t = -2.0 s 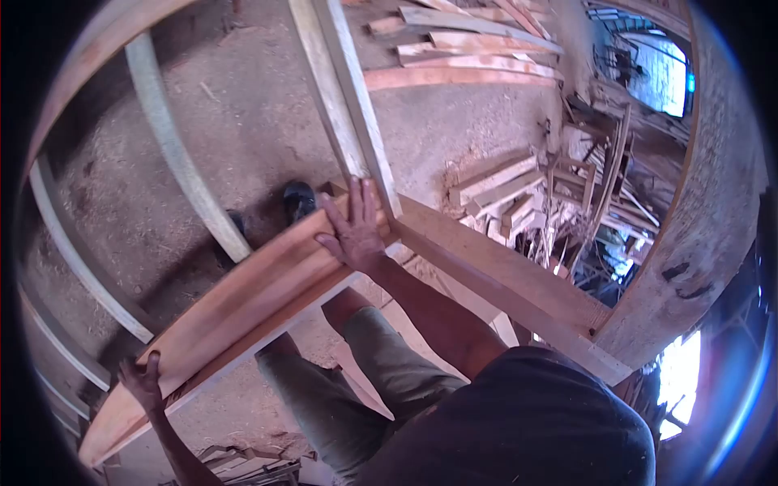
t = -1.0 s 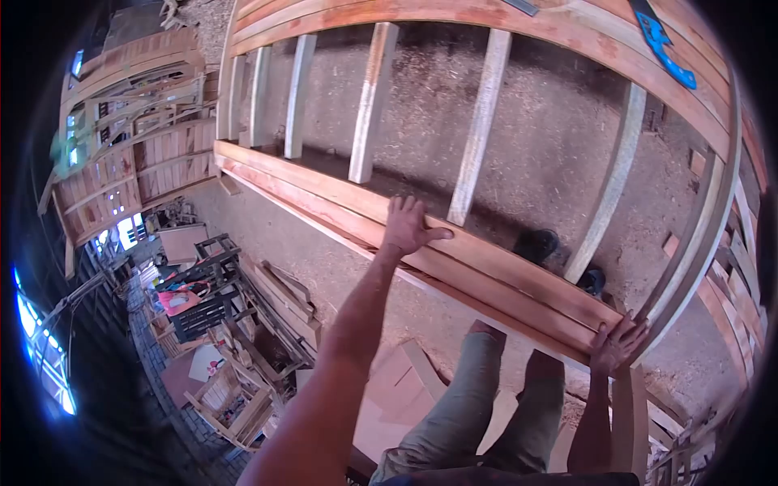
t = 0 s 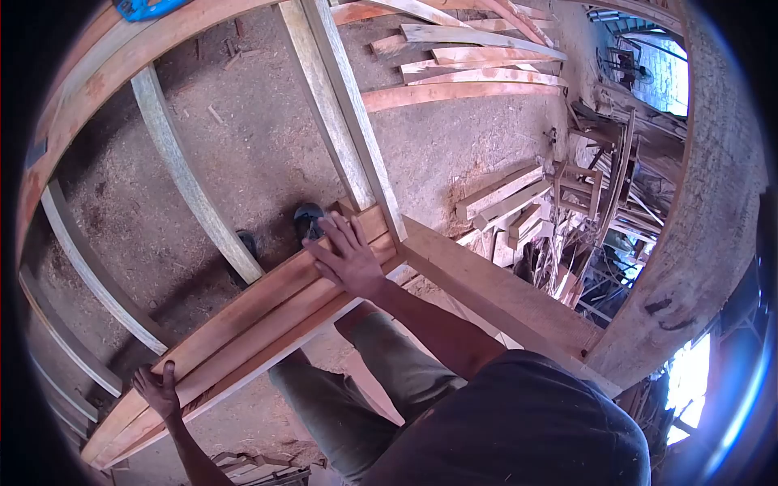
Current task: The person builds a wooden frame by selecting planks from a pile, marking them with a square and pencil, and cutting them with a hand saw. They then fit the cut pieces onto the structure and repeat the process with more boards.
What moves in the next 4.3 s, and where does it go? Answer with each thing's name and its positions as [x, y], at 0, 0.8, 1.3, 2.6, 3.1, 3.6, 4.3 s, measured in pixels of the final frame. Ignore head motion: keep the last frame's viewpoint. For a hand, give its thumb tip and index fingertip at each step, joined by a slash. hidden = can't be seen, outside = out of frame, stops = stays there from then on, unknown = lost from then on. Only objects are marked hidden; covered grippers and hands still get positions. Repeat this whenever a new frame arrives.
long orange-tan wooden slat: [233, 318] [239, 325] [233, 319] [141, 386] [142, 381] [199, 344] [233, 308]
left hand: [168, 364]/[148, 369] [169, 375]/[148, 378] [168, 368]/[148, 371] [174, 389]/[154, 412] [177, 392]/[149, 411] [180, 386]/[136, 368] [172, 384]/[142, 372]
right hand: [319, 268]/[312, 240] [302, 242]/[323, 242] [302, 235]/[320, 235] [313, 253]/[332, 235] [320, 246]/[340, 229] [317, 275]/[305, 236] [323, 273]/[306, 243]

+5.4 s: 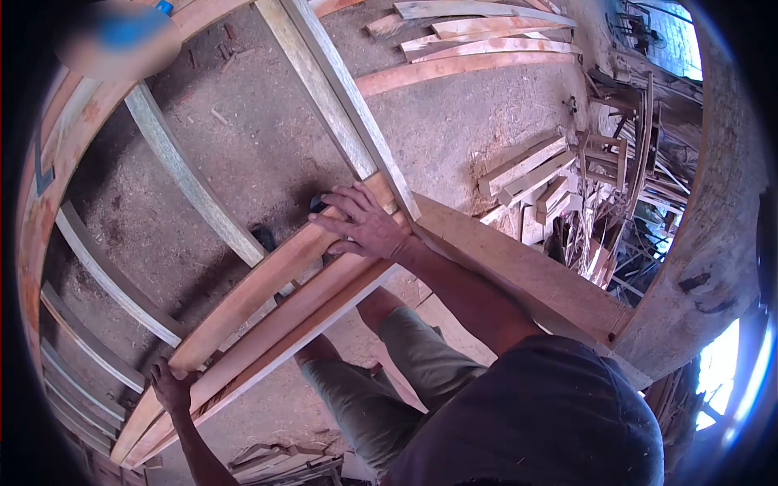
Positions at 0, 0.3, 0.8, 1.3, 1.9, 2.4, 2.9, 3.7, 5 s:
long orange-tan wooden slat: [241, 301] [240, 304] [244, 313] [251, 314] [240, 324] [205, 350] stops
long salmon-pink wooden plank: [472, 63] [472, 63] [472, 63] [472, 63] [472, 63] [472, 63] [453, 58] [477, 82] [287, 296]
left hand: [192, 377]/[163, 361] [192, 371]/[165, 360] [200, 379]/[172, 370] [201, 377]/[170, 367] [183, 350]/[157, 333] outside outside outside [195, 467]/[181, 439]
right hand: [330, 255]/[310, 218] [332, 255]/[310, 219] [334, 266]/[315, 225] [336, 264]/[318, 226] [335, 238]/[329, 195] [369, 103]/[391, 86] [350, 84]/[375, 86] [414, 93]/[405, 96] [394, 239]/[372, 244]

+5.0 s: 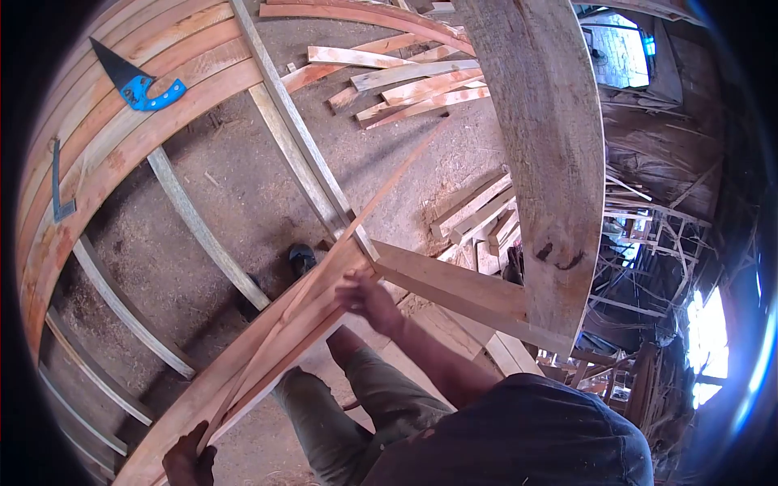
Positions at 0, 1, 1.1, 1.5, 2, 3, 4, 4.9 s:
long salmon-pink wooden plank: [298, 298] [299, 323] [299, 320] [257, 332] [175, 370] [147, 423] hidden outside
left hand: [216, 452]/[203, 429] [321, 347]/[277, 313] [313, 353]/[278, 319] [223, 416]/[215, 383] [155, 420]/[137, 395] [134, 423]/[134, 393] unknown
right hand: [359, 271]/[344, 278] [275, 422]/[267, 419] [278, 430]/[269, 424] [359, 263]/[350, 262] [323, 218]/[320, 225] [242, 357]/[230, 358] unknown

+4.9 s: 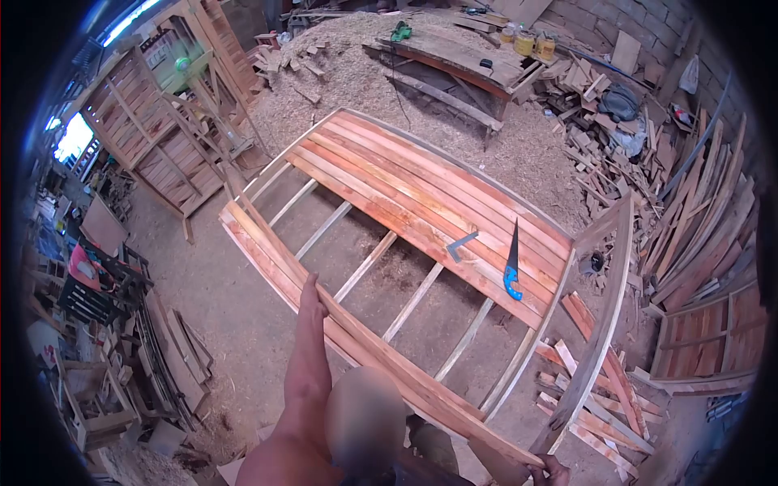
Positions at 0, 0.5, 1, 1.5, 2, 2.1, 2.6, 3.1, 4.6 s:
long salmon-pink wooden plank: [334, 310] [236, 313] [144, 241] [331, 226] [399, 349] [387, 349] [398, 327] [405, 321] [400, 298]
left hand: [315, 272]/[321, 278] [179, 284]/[218, 286] [164, 245]/[156, 258] [313, 325]/[295, 298] [314, 350]/[321, 328] [314, 335]/[325, 313] [328, 268]/[337, 251] [428, 341]/[440, 326] [446, 252]/[441, 254]
right hand: [536, 467]/[539, 456] [504, 454]/[506, 446] [487, 410]/[497, 393] [497, 368]/[490, 365] [489, 345]/[476, 347] [484, 360]/[470, 361] [496, 390]/[512, 393] [525, 402]/[536, 402] [483, 349]/[482, 349]

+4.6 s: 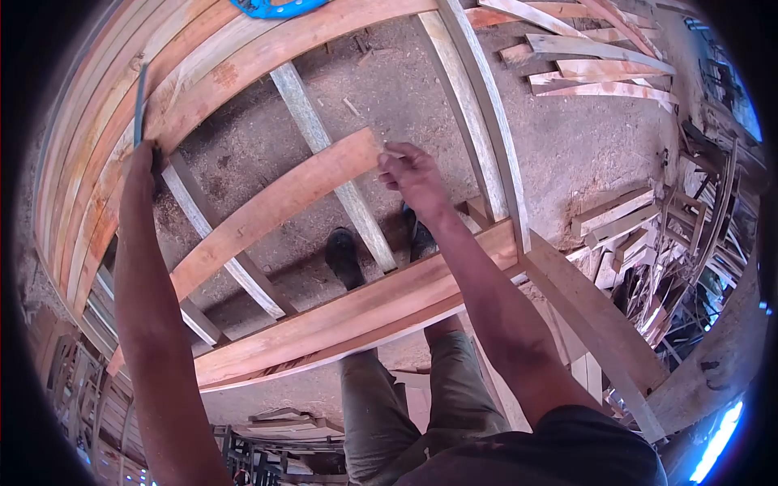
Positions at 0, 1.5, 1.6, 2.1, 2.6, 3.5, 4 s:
long salmon-pink wooden plank: [213, 253] [240, 240] [235, 237] [201, 228] [188, 206] [160, 244] [151, 269]
metal try square: [140, 115] [366, 146] [365, 145] [359, 141] [185, 68] [153, 67] [153, 67]
yellow pencil: hidden [413, 166] [396, 147] [399, 183] hidden hidden hidden
hand saw with blue handle: [261, 6] [261, 6] [261, 6] [261, 6] [261, 6] [258, 21] [419, 206]
left hand: [154, 136]/[157, 144] [351, 143]/[334, 124] [355, 144]/[333, 123] [352, 142]/[328, 120] [180, 81]/[156, 91] [306, 167]/[281, 169] [314, 145]/[287, 141]
right hand: [382, 158]/[383, 151] [426, 186]/[420, 166] [409, 166]/[403, 144] [414, 187]/[405, 174] unknown

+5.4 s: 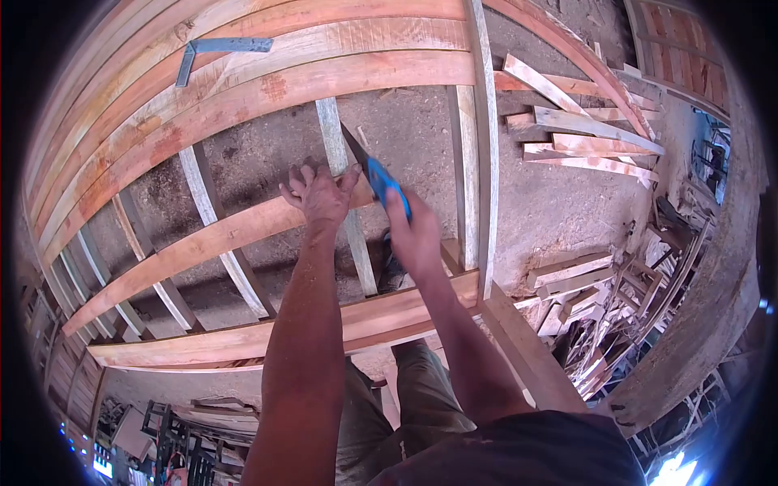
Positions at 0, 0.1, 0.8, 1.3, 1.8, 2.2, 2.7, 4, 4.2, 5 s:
long salmon-pink wooden plank: [201, 247] [197, 250] [189, 255] [192, 254] [189, 253] [192, 253] [187, 256] [192, 248] [195, 252] [201, 249]
hand saw with blue handle: [374, 174] [373, 174] [416, 263] [413, 253] [407, 242] [370, 176] [369, 174] [410, 249] [372, 187] [417, 265]
left hand: [358, 170]/[327, 171] [358, 172]/[326, 173] [352, 181]/[329, 170] [354, 181]/[330, 168] [353, 186]/[327, 168] [354, 189]/[330, 172] [356, 194]/[328, 171] stops
right hand: [393, 196]/[393, 196] [390, 200]/[389, 201] [447, 314]/[440, 301] [448, 304]/[439, 297] [436, 287]/[432, 278] [388, 201]/[389, 209] [382, 195]/[387, 203] [432, 291]/[435, 286] [393, 226]/[395, 226] [438, 305]/[438, 296]

